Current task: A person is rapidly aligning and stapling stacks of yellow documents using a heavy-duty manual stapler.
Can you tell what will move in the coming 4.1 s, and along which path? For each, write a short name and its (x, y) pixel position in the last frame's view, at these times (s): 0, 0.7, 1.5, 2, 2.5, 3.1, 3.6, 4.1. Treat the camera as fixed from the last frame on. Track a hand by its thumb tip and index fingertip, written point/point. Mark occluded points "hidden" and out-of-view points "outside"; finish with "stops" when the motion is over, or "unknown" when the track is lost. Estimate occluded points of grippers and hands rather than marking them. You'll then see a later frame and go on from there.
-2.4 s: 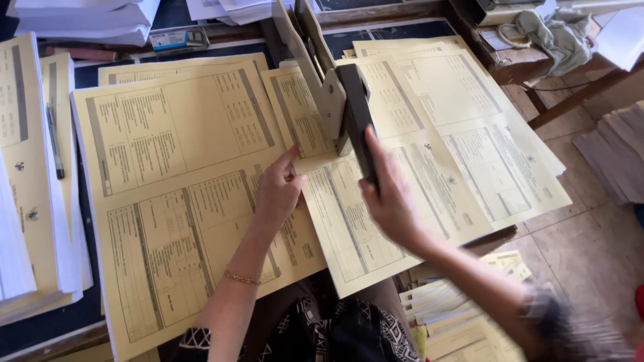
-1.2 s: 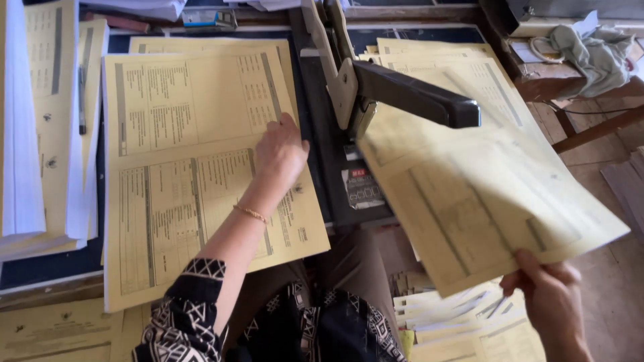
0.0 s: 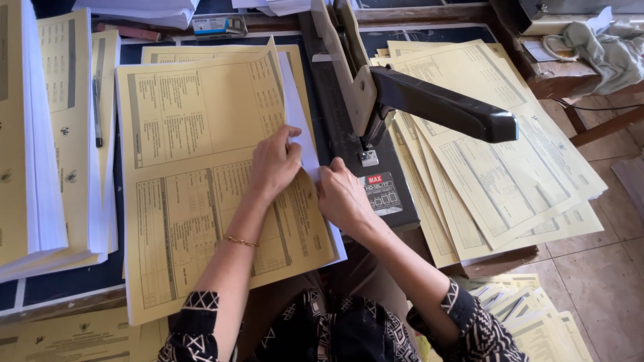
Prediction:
yellow document set: (221, 176) (217, 178) (230, 169) (169, 103) (175, 111) (293, 208) (328, 182) (329, 180)
left hand: (298, 147)/(302, 136) (303, 143)/(296, 130) (206, 169)/(181, 135) (17, 123)/outside (66, 176)/(40, 133) (240, 232)/(227, 223) (276, 194)/(239, 137) (277, 196)/(276, 164)
right hand: (318, 187)/(321, 179) (307, 174)/(305, 159) (297, 135)/(301, 128) (323, 69)/(342, 63) (318, 105)/(316, 92) (375, 217)/(375, 192) (404, 181)/(408, 160) (473, 80)/(441, 84)

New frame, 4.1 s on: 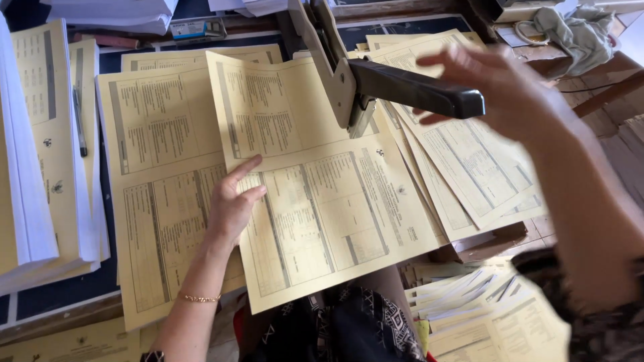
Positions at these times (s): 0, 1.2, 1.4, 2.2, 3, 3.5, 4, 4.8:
black stapler lever handle: (418, 88) (418, 88) (418, 88) (418, 88) (368, 112) (416, 90) stops
yellow document set: (317, 171) (323, 171) (330, 175) (385, 160) (381, 156) (386, 155) (468, 179) (473, 135)
yellow document set: (181, 181) (181, 181) (181, 181) (181, 181) (181, 181) (181, 181) (181, 181) (213, 179)
left hand: (266, 188)/(262, 157) (268, 187)/(223, 143) (276, 184)/(231, 142) (314, 169)/(294, 131) (313, 171)/(300, 133) (315, 167)/(289, 126) (310, 151)/(287, 135) (290, 154)/(283, 150)
right hand: (443, 59)/(416, 67) (421, 128)/(415, 128) (402, 174)/(410, 161) (459, 145)/(465, 140) (362, 165)/(372, 106) (431, 125)/(409, 163) (510, 253)/(503, 273) (390, 246)/(388, 264)

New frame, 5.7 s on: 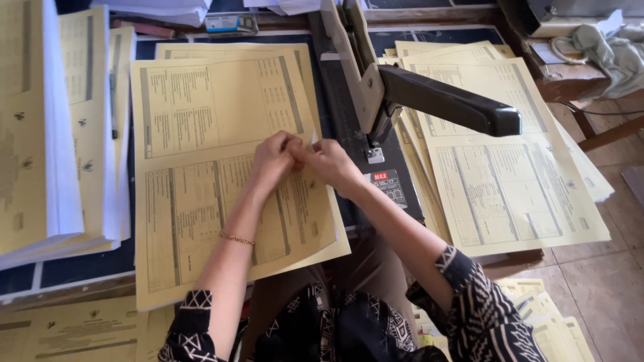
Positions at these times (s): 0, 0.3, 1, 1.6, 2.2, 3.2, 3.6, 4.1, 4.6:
black stapler lever handle: (450, 101) (450, 101) (450, 101) (450, 101) (450, 101) (429, 120) (437, 103) stops
yellow document set: (229, 173) (246, 165) (192, 109) (326, 188) (341, 177) (337, 175) (344, 178) (414, 166) (407, 166)
left hand: (306, 146)/(306, 148) (207, 138)/(180, 109) (105, 160)/(29, 102) (269, 199)/(250, 194) (287, 179)/(283, 144) (282, 173)/(260, 125) (283, 181)/(244, 136) (335, 170)/(320, 133) (336, 166)/(332, 134)
right hand: (298, 148)/(307, 156) (316, 149)/(313, 132) (322, 114)/(322, 80) (405, 209)/(408, 174) (424, 182)/(425, 161) (415, 131)/(404, 90) (414, 188)/(421, 180) (475, 176)/(483, 161) (497, 102)/(491, 94)

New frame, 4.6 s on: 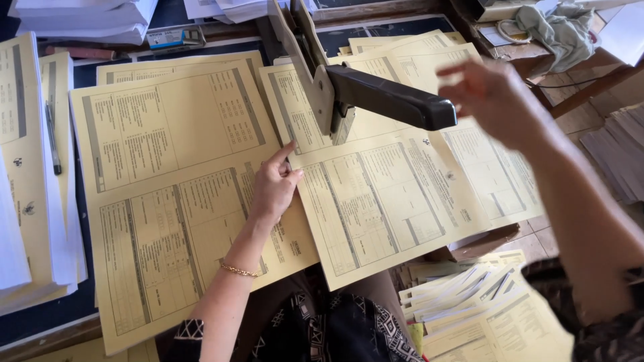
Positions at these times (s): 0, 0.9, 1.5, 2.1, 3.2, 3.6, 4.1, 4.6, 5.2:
black stapler lever handle: (391, 98) (385, 118) (395, 94) stops
yellow document set: (369, 163) (368, 168) (404, 184) (458, 145) stops
yellow document set: (186, 188) (186, 188) (186, 188) (184, 194) (210, 177) (132, 150) (215, 213) (322, 172) (303, 178)
left hand: (301, 171)/(293, 140) (297, 174)/(275, 134) (292, 177)/(299, 157) (258, 144)/(262, 151) (117, 203)/(95, 188) (2, 214)/outside (143, 238)/(145, 233) (259, 184)/(245, 189) (251, 177)/(240, 137)
right hand: (446, 90)/(440, 83) (359, 127)/(346, 94) (443, 257)/(445, 282) (503, 238)/(518, 270) (314, 165)/(307, 138) (289, 117)/(287, 65) (318, 203)/(311, 187) (385, 169)/(386, 145) (379, 157)/(378, 138)

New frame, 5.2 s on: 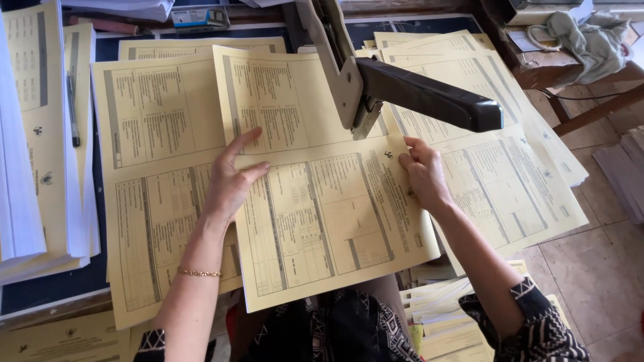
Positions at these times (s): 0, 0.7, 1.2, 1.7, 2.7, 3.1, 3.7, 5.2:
black stapler lever handle: (430, 95) (430, 95) (430, 95) (430, 95) (395, 130) (420, 94) (420, 94) (423, 101)
yellow document set: (322, 171) (322, 173) (320, 173) (316, 175) (322, 174) (322, 177) (390, 162) (386, 165)
left hand: (269, 166)/(261, 125) (265, 157)/(260, 126) (260, 161)/(220, 122) (260, 170)/(260, 139) (260, 169)/(229, 118) (260, 165)/(216, 121) (316, 155)/(286, 112) (314, 155)/(294, 122)
right hand: (398, 157)/(398, 137) (397, 158)/(394, 155) (398, 159)/(395, 155) (419, 131)/(417, 127) (385, 154)/(379, 105) (401, 177)/(408, 169) (462, 169)/(465, 156) (406, 71)/(392, 49)

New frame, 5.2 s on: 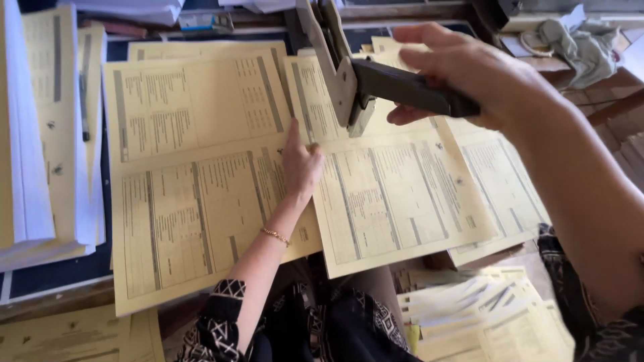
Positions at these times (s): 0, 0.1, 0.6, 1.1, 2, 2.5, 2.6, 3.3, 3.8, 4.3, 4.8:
yellow document set: (382, 156) (381, 151) (386, 149) (500, 160) (478, 139) stops
yellow document set: (206, 173) (206, 173) (206, 173) (205, 164) (208, 166) (204, 156) (204, 157) (203, 158) (208, 159) (220, 155) (165, 89)
left hand: (312, 146)/(294, 113) (304, 134)/(298, 110) (289, 129)/(273, 110) (280, 117)/(277, 121) (287, 119)/(277, 117) (244, 109)/(254, 85) (251, 98)/(253, 79) (261, 103)/(249, 84) (256, 124)/(250, 85) (233, 114)/(218, 97) outside
right hand: (399, 58)/(386, 39) (438, 33)/(407, 29) (412, 231)/(403, 268) (575, 213)/(575, 204) (304, 155)/(301, 139) (281, 126)/(275, 133) (277, 122)/(272, 128) (261, 126)/(265, 133) (283, 128)/(292, 122) (256, 130)/(276, 102) (286, 66)/(278, 13)

